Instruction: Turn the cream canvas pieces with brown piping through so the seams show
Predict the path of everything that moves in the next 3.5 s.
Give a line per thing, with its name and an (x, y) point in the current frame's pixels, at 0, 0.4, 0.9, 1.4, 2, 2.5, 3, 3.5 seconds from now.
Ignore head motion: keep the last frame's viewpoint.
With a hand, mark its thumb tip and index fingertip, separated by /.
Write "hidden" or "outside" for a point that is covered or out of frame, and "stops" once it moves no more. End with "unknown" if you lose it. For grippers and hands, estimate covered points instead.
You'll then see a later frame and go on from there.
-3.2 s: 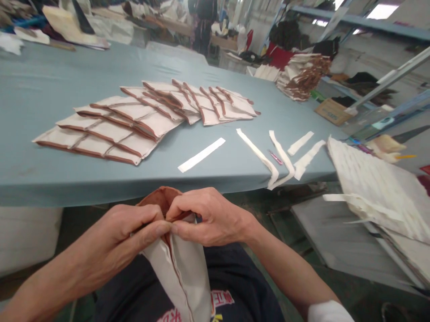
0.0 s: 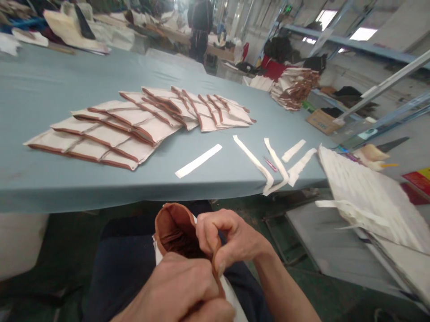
cream canvas piece with brown lining: (185, 249) (180, 264) (173, 245) (124, 239) (168, 218) (185, 206) (187, 206) (178, 208)
left hand: (218, 283)/(203, 319) (163, 241)/(159, 266) (161, 231)/(155, 251) (150, 231)/(150, 241) (179, 181)/(176, 184) (192, 170)/(189, 169) (191, 171)/(187, 171) (177, 175)/(172, 174)
right hand: (214, 287)/(221, 251) (181, 236)/(198, 226) (173, 202)/(179, 197) (180, 177)/(182, 176) (187, 169)/(189, 176) (192, 167)/(194, 174) (192, 167)/(194, 174) (200, 155)/(198, 162)

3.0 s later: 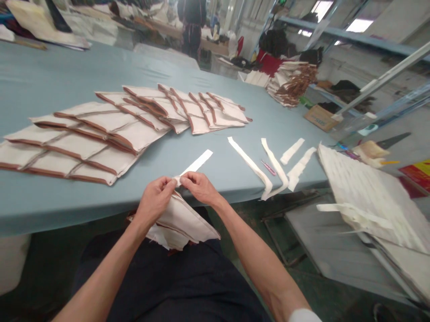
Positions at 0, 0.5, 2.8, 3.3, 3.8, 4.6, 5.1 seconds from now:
cream canvas piece with brown lining: (176, 224) (166, 225) (150, 236) (143, 237) (145, 238) (158, 272) (153, 286)
white fabric tape strip: (194, 166) (179, 173) hidden (181, 193) (169, 198) (136, 242) (156, 261)
cream backing paper strip: (194, 166) (188, 171) (175, 178) (156, 183) (158, 183) stops
left hand: (180, 183)/(176, 181) (164, 188)/(159, 186) (157, 201)/(157, 184) (140, 197)/(135, 183) (143, 197)/(141, 193) (170, 242)/(178, 222) (160, 251)/(170, 240)
right hand: (179, 179)/(183, 187) (189, 164)/(188, 172) unknown

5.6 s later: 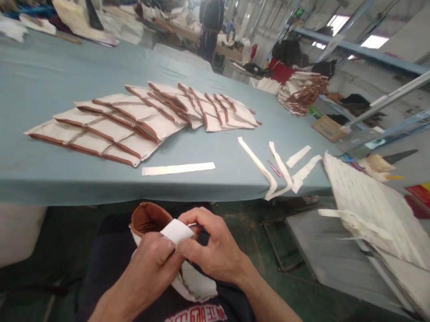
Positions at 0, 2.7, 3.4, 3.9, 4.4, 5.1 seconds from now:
cream canvas piece with brown lining: (171, 255) (152, 267) (146, 271) (157, 254) (156, 254) (155, 264)
white fabric tape strip: (179, 233) (181, 248) (174, 249) (176, 229) (168, 232) (164, 244)
right hand: (180, 239)/(179, 232) (167, 248)/(178, 259) (162, 247)/(174, 253) (171, 227)/(175, 231) (164, 230)/(171, 231) (156, 252)/(161, 247)

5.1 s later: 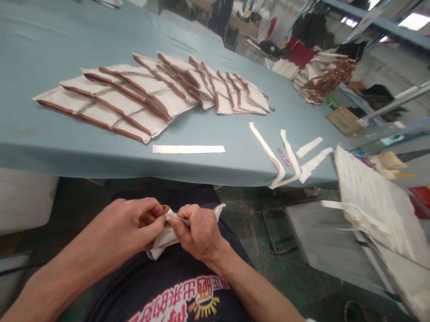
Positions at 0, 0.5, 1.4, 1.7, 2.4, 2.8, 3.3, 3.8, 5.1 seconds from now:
cream canvas piece with brown lining: (168, 233) (170, 229) (172, 227) (170, 229) (163, 232) (162, 232) (163, 231) (164, 232) (160, 225)
white fabric tape strip: (176, 216) (183, 211) (188, 205) (194, 217) (187, 218) (186, 216) (186, 214) (181, 214) (174, 227)
right hand: (171, 221)/(173, 218) (179, 212)/(181, 213) (186, 202)/(190, 208) (186, 211)/(196, 222) (173, 213)/(184, 221) (171, 211)/(183, 220) (170, 209)/(183, 219) (166, 208)/(179, 215) (166, 214)/(177, 221)

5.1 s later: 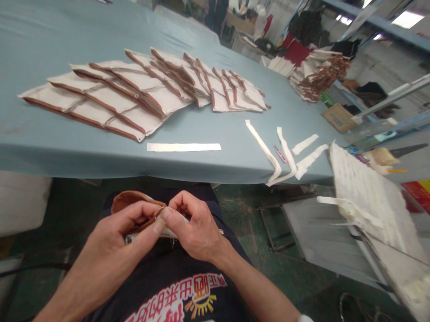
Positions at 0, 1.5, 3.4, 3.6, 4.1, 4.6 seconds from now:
cream canvas piece with brown lining: (153, 224) (162, 253) (163, 253) (163, 251) (165, 246) (162, 240)
white fabric tape strip: (168, 225) (144, 268) (139, 267) (140, 264) (155, 266) (184, 260)
left hand: (167, 219)/(163, 223) (136, 231)/(134, 240) (150, 224)/(132, 237) (153, 221)/(132, 235) (166, 220)/(147, 237) (161, 232)/(153, 240)
right hand: (160, 212)/(171, 219) (149, 224)/(140, 222) (163, 218)/(163, 221) (161, 217)/(162, 220) (162, 225)/(166, 219) (166, 228)/(172, 229)

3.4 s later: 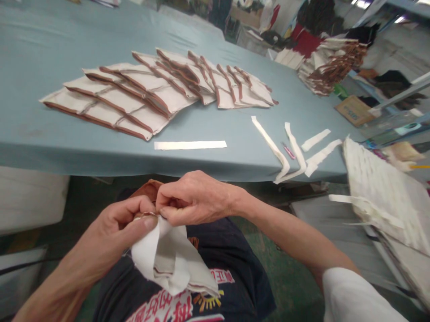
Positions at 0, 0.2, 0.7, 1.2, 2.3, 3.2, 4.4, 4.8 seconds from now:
cream canvas piece with brown lining: (171, 246) (172, 244) (173, 239) (170, 233) (178, 232) (180, 232) (177, 231) (178, 236)
white fabric tape strip: (149, 258) (151, 255) (164, 257) (192, 253) (195, 250) (192, 239) (174, 266) (176, 269)
left hand: (159, 218)/(143, 230) (162, 215)/(143, 228) (174, 215)/(156, 230) (169, 226)/(162, 233) (159, 226)/(162, 238) (162, 227)/(163, 241) unknown
right hand: (171, 212)/(171, 215) (169, 211)/(170, 214) (170, 218)/(174, 213) (174, 222)/(180, 223) (170, 230)/(173, 230) (167, 229)/(172, 224) (179, 233)/(182, 232) (180, 239)/(185, 236)

